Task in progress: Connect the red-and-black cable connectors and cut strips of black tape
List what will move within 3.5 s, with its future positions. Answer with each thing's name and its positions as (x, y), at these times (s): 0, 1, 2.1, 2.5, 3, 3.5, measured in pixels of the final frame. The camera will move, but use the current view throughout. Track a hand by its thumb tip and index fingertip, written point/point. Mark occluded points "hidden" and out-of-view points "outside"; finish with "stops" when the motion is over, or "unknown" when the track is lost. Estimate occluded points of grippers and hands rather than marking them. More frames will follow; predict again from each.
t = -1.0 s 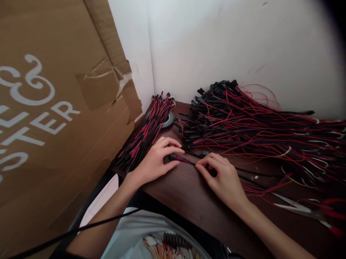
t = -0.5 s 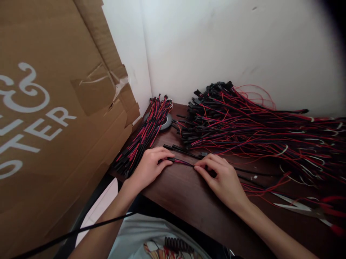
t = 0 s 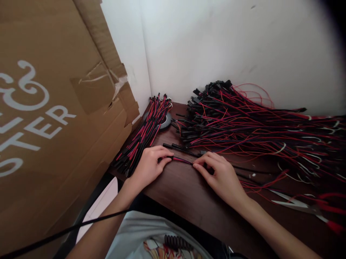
red-and-black cable with connector: (188, 162) (188, 162) (193, 163) (193, 163) (194, 161) (203, 156)
left hand: (171, 158)/(176, 156) (171, 157)/(175, 155) (190, 161)/(190, 162) (191, 158)/(193, 162) (190, 157)/(192, 161) (208, 162)/(203, 158)
right hand: (195, 164)/(195, 167) (196, 164)/(195, 166) (195, 163)/(196, 166) (197, 162)/(197, 166) (196, 160)/(197, 165) (205, 157)/(205, 163)

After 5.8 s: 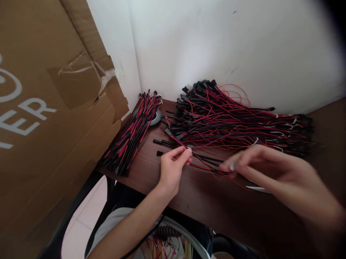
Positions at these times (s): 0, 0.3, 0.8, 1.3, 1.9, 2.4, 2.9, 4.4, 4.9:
red-and-black cable with connector: (194, 155) (193, 153) (187, 147) stops
strip of black tape: hidden (200, 143) (190, 148) stops
left hand: (194, 150)/(192, 150) (194, 149)/(192, 149) (193, 150)/(192, 148) (193, 150)/(193, 147) (194, 150)/(193, 148) (195, 150)/(193, 149) (196, 151)/(193, 149) (190, 145)/(189, 147) (188, 145)/(189, 150)

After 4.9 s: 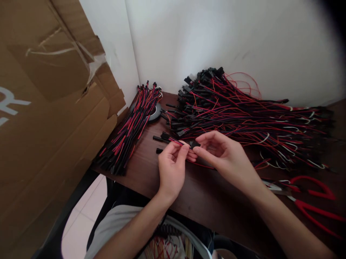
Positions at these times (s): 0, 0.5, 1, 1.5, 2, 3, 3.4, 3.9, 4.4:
left hand: (190, 143)/(191, 148) (188, 143)/(190, 146) (188, 144)/(191, 148) (189, 145)/(192, 149) (189, 146)/(194, 149) (190, 146)/(195, 150) (192, 147)/(196, 153) (190, 145)/(193, 150) (191, 146)/(194, 151)
right hand: (193, 148)/(196, 143) (200, 150)/(202, 146) (197, 150)/(195, 146) (197, 149)/(195, 149) (197, 148)/(196, 149) (201, 145)/(198, 144) (198, 143)/(194, 151) (192, 157)/(192, 150) (194, 153)/(194, 150)

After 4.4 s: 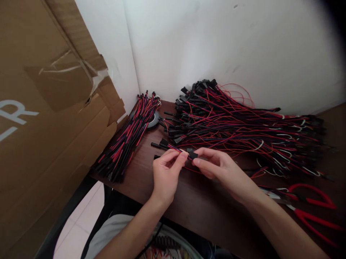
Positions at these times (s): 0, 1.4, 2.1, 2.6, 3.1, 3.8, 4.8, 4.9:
left hand: (188, 153)/(190, 158) (186, 153)/(188, 157) (186, 152)/(189, 157) (184, 150)/(185, 152) stops
right hand: (190, 160)/(191, 158) (190, 157)/(192, 157) (190, 156)/(190, 154) (195, 158)/(203, 159) (195, 158)/(200, 160) (194, 158)/(191, 157) stops

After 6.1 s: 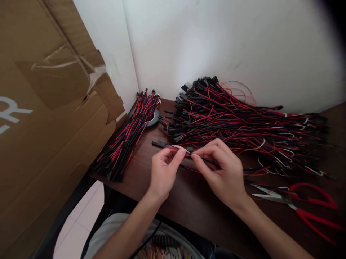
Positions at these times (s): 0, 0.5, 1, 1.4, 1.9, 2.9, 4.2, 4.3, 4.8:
left hand: (186, 150)/(187, 151) (188, 152)/(194, 156) (187, 152)/(193, 155) (184, 150)/(187, 151) (183, 150)/(186, 151) (184, 150)/(187, 153) (189, 151)/(189, 156) (189, 151)/(189, 157) (180, 145)/(188, 154)
right hand: (196, 155)/(194, 157) (197, 152)/(199, 160) (195, 156)/(203, 147) (196, 156)/(194, 154) (193, 156)/(192, 154) (194, 156)/(191, 154) (196, 157)/(190, 155) (194, 157)/(190, 154) (197, 155)/(195, 154)

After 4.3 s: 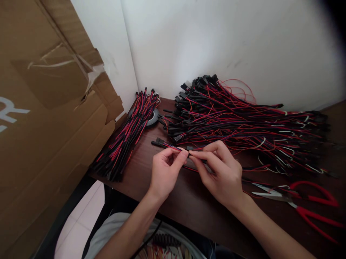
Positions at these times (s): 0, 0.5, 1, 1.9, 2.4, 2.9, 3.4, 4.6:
left hand: (189, 151)/(188, 156) (179, 145)/(187, 153) (190, 153)/(193, 157) (188, 153)/(190, 153) (191, 155)/(190, 148) (189, 154)/(188, 149) (185, 152)/(185, 146) (188, 157)/(188, 154)

